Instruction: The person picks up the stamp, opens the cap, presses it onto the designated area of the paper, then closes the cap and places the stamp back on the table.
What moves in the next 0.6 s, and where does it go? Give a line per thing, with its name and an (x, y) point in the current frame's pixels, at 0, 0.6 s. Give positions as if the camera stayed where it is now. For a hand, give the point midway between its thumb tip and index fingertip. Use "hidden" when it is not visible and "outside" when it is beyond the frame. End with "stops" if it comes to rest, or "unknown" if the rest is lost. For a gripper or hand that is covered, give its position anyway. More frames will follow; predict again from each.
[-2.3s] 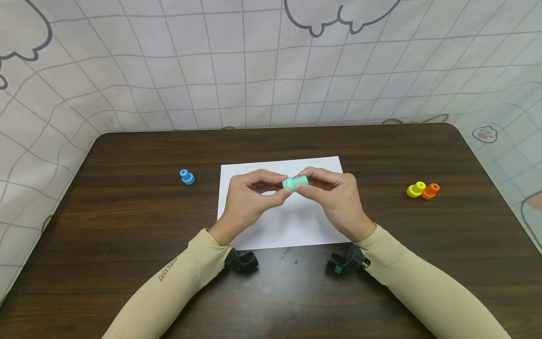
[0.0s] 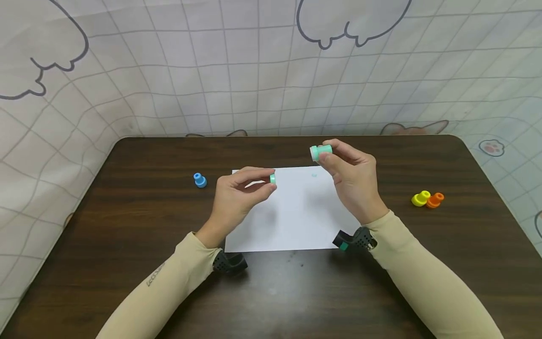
mint green stamp cap: (273, 179) (260, 184)
left hand: (272, 180) (261, 184)

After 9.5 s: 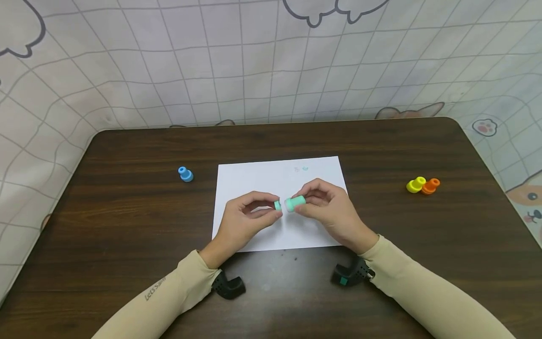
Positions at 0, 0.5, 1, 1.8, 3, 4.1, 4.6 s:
mint green stamp: (296, 202) (292, 205) (291, 206) (290, 208) (287, 218) (279, 212) (227, 187)
mint green stamp cap: (278, 205) (279, 207) (279, 209) (279, 210) (282, 227) (283, 222) (233, 195)
left hand: (278, 206) (279, 209) (280, 210) (280, 212) (281, 211) (276, 207) (226, 185)
right hand: (295, 202) (292, 204) (291, 206) (291, 209) (286, 214) (297, 199) (347, 176)

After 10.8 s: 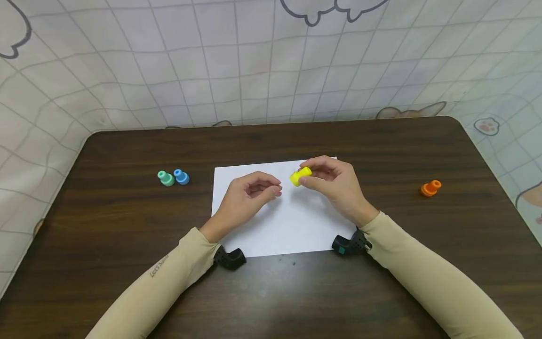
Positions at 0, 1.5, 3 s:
yellow stamp: (302, 175) (293, 190) (298, 186)
yellow stamp cap: (294, 180) (283, 194) (281, 193)
right hand: (300, 174) (290, 189) (297, 182)

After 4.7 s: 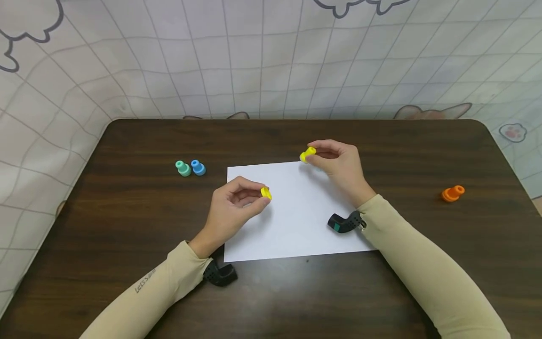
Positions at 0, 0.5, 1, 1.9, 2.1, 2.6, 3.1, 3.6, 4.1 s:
yellow stamp: (308, 153) (302, 165) (303, 165) (301, 166) (300, 166) (301, 166) (300, 168) (306, 160) (314, 154)
right hand: (305, 154) (300, 164) (301, 166) (299, 167) (299, 167) (299, 168) (299, 168) (304, 160) (313, 155)

